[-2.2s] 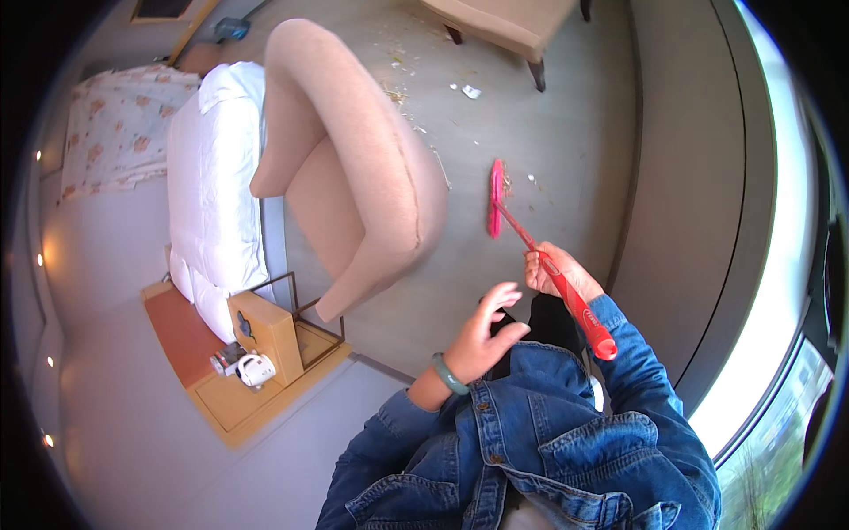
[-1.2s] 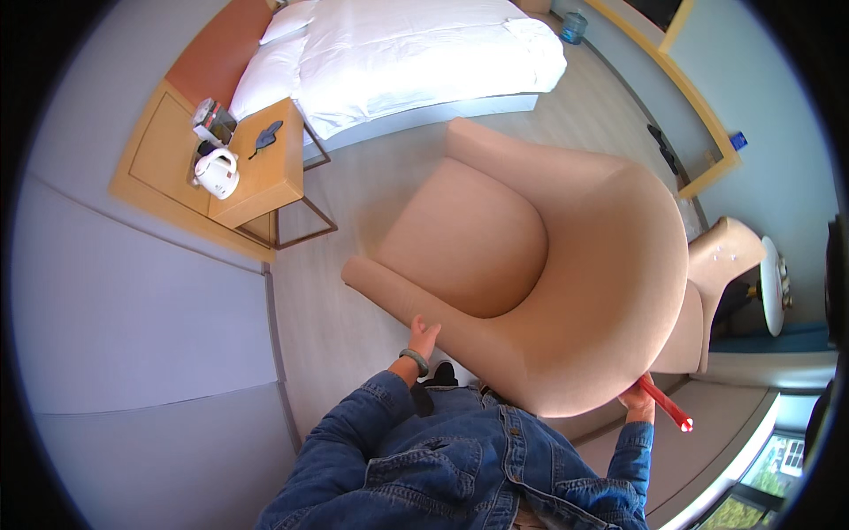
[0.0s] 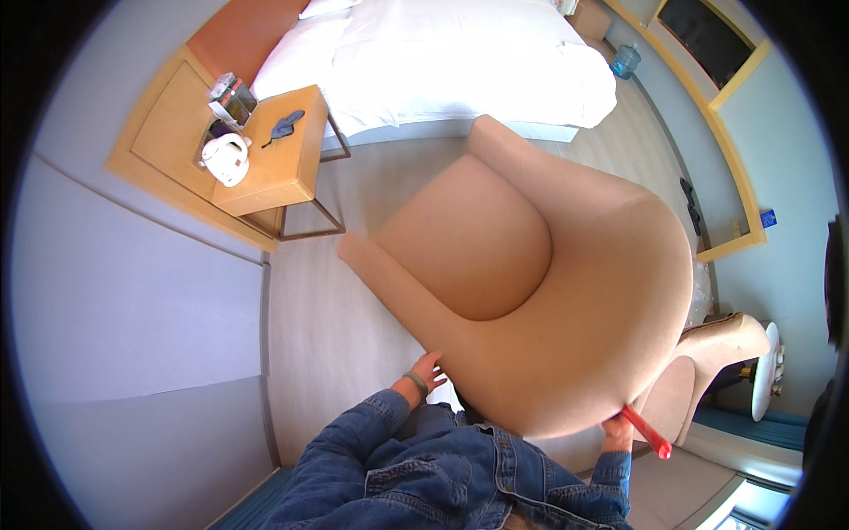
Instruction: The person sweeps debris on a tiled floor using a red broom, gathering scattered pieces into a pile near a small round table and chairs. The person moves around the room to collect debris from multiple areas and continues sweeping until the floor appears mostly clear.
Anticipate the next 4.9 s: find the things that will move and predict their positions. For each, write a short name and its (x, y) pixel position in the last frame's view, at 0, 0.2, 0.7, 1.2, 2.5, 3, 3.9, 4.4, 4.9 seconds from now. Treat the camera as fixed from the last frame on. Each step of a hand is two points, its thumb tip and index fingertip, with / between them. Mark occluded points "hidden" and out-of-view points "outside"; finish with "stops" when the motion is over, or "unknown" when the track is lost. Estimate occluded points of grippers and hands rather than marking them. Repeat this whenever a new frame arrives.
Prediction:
red broom: (634, 420) (615, 381) (538, 332) (471, 389) (526, 378) (563, 358) (593, 343) (598, 358) (575, 355)
beige rounded-back armchair: (531, 272) (518, 247) (493, 224) (499, 210) stops
left hand: (443, 351)/(445, 352) (452, 338)/(439, 330) (396, 310)/(382, 304) (402, 379)/(404, 366) (550, 428)/(550, 423) (603, 403)/(600, 396) (638, 392)/(633, 384) (637, 416)/(639, 406) (626, 402)/(622, 394)
right hand: (626, 390)/(614, 382) (605, 345)/(590, 336) (543, 301)/(537, 303) (470, 375)/(471, 381) (491, 367)/(490, 372) (554, 365)/(531, 345) (566, 337)/(562, 337) (560, 348)/(561, 357) (553, 357)/(548, 356)

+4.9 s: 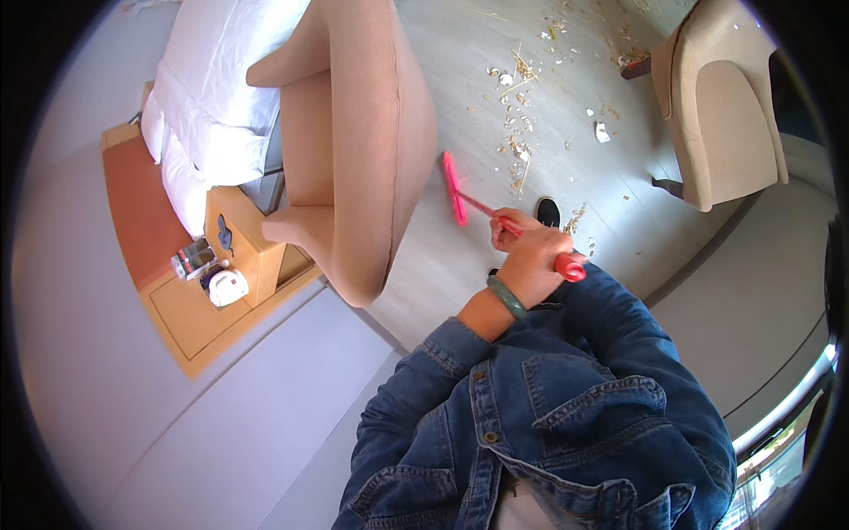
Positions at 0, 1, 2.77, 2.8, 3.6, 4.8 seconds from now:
red broom: (499, 219) (506, 224) (577, 300) (576, 302) (646, 312) (563, 367)
left hand: (581, 261)/(560, 260) (563, 295)/(545, 289) (525, 351)/(520, 351) (521, 354)/(515, 355) (584, 355)/(583, 349) (529, 387)/(532, 385)
right hand: (511, 211)/(504, 215) (506, 211)/(507, 228) (559, 259)/(552, 255) (554, 256)/(546, 252) (629, 278)/(621, 277) (552, 325)/(551, 328)

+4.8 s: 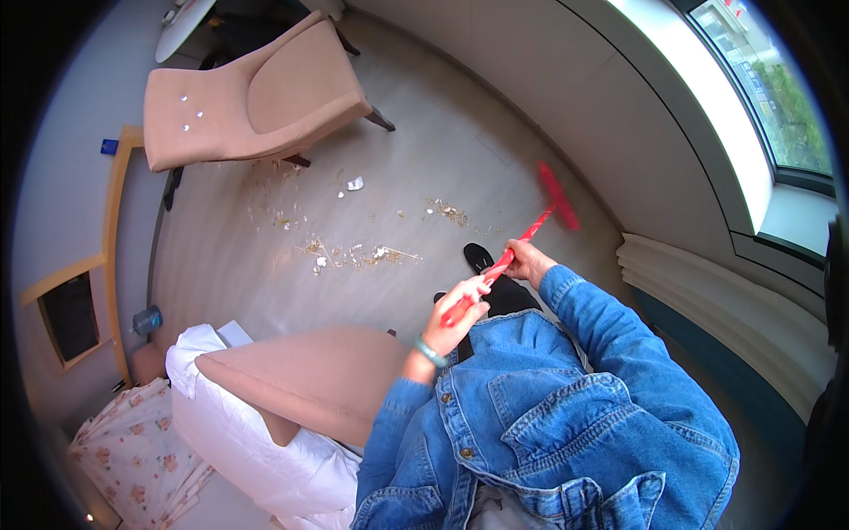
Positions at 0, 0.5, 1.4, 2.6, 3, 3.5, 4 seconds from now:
red broom: (521, 241) (439, 269) (501, 325) (635, 365) (607, 339) (560, 337) (590, 338)
left hand: (486, 306)/(477, 305) (423, 352)/(406, 359) (476, 388)/(466, 389) (636, 398)/(637, 389) (608, 373)/(607, 368) (577, 420)/(573, 423) (583, 408)/(578, 408)
right hand: (503, 245)/(505, 247) (414, 272)/(415, 277) (486, 303)/(485, 309) (625, 348)/(620, 346) (592, 314)/(588, 314) (521, 314)/(517, 316) (564, 311)/(562, 317)

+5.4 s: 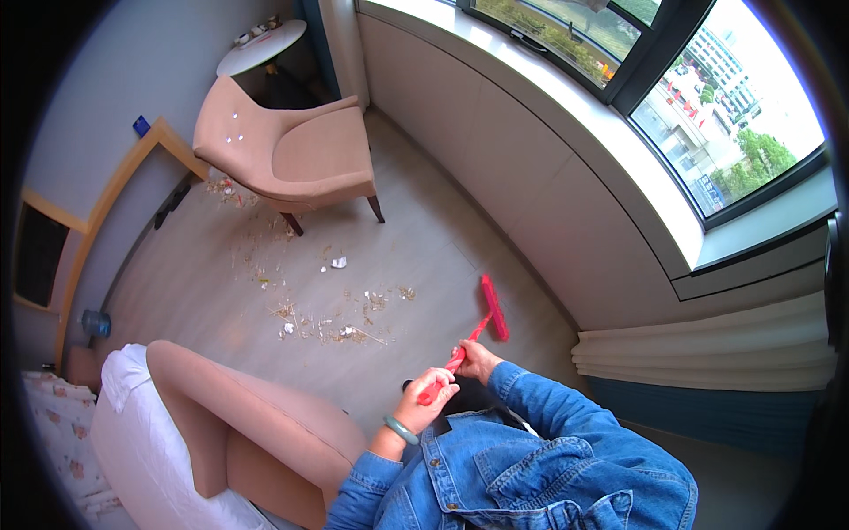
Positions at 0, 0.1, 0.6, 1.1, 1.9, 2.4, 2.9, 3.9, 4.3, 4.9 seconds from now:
red broom: (467, 344) (463, 345) (415, 326) (492, 268) (419, 235) (426, 165) (414, 126) (409, 179) (395, 216) (397, 223)
left hand: (455, 387)/(447, 389) (452, 386)/(445, 388) (456, 364)/(443, 365) (506, 317)/(497, 312) (427, 240)/(417, 235) (419, 172)/(414, 167) (428, 125)/(423, 124) (418, 181)/(408, 184) (396, 224)/(390, 229) (419, 236)/(406, 236)
right hand: (457, 341)/(453, 346) (451, 345)/(448, 347) (399, 337)/(400, 342) (469, 287)/(467, 293) (393, 256)/(391, 261) (404, 188)/(399, 195) (398, 148)/(396, 157) (397, 205)/(396, 213) (385, 246)/(386, 255) (397, 251)/(402, 256)

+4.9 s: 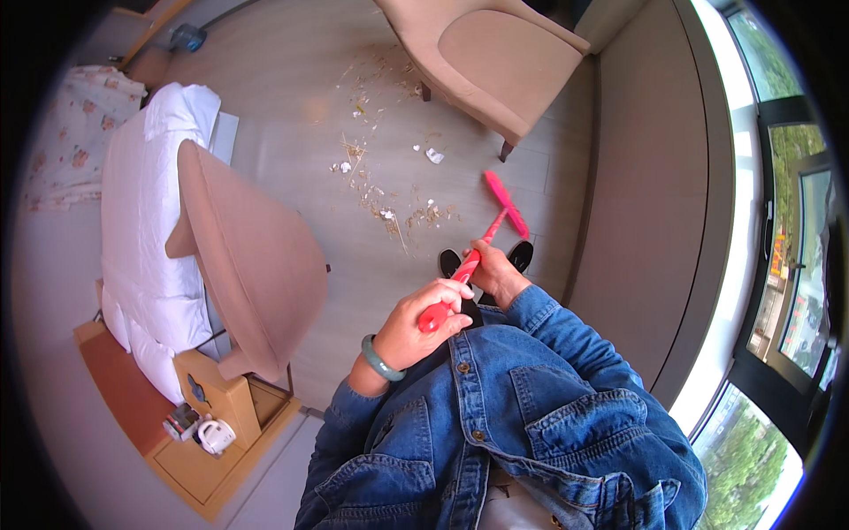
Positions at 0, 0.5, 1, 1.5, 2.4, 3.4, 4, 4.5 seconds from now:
red broom: (483, 242) (429, 238) (411, 203) (443, 151) (424, 143) (443, 283) (387, 201) (373, 190)
left hand: (464, 324)/(453, 315) (422, 309)/(408, 309) (408, 298)/(391, 298) (428, 190)/(426, 192) (436, 159)/(426, 165) (443, 289)/(454, 295) (362, 203)/(378, 209) (348, 211)/(374, 217)
right hand: (468, 241)/(468, 247) (420, 240)/(418, 248) (416, 203)/(415, 210) (441, 164)/(442, 170) (429, 164)/(432, 167) (453, 293)/(462, 291) (400, 221)/(407, 218) (401, 228)/(408, 223)

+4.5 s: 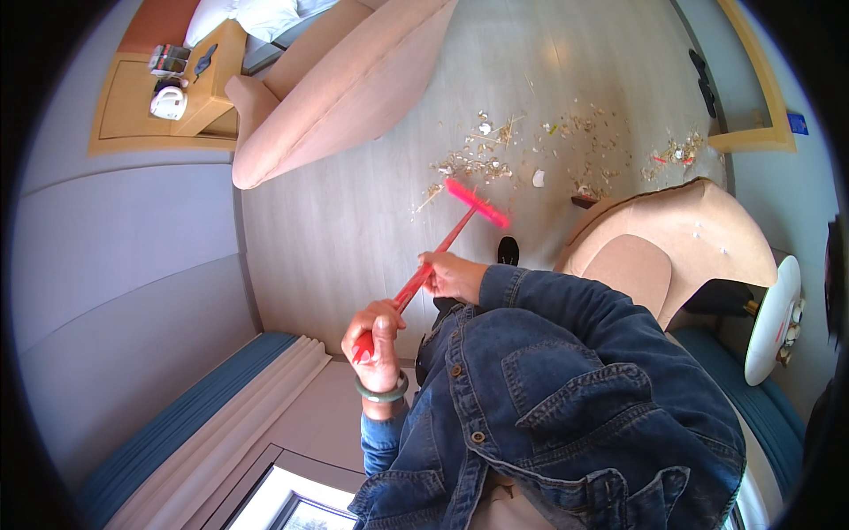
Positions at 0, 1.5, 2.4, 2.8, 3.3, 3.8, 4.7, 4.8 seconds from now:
red broom: (436, 253) (396, 283) (440, 206) (458, 210) (438, 226) (478, 197) (401, 163) (404, 161)
left hand: (384, 317)/(388, 333) (379, 356)/(370, 366) (475, 224)/(466, 232) (461, 245)/(457, 255) (444, 234)/(441, 247) (475, 201)/(469, 221) (419, 173)/(408, 180) (425, 171)/(414, 177)
right hand: (417, 257)/(423, 264) (389, 282)/(392, 287) (436, 218)/(437, 219) (445, 206)/(445, 210) (419, 225)/(421, 232) (464, 188)/(465, 196) (397, 195)/(395, 181) (404, 193)/(403, 176)

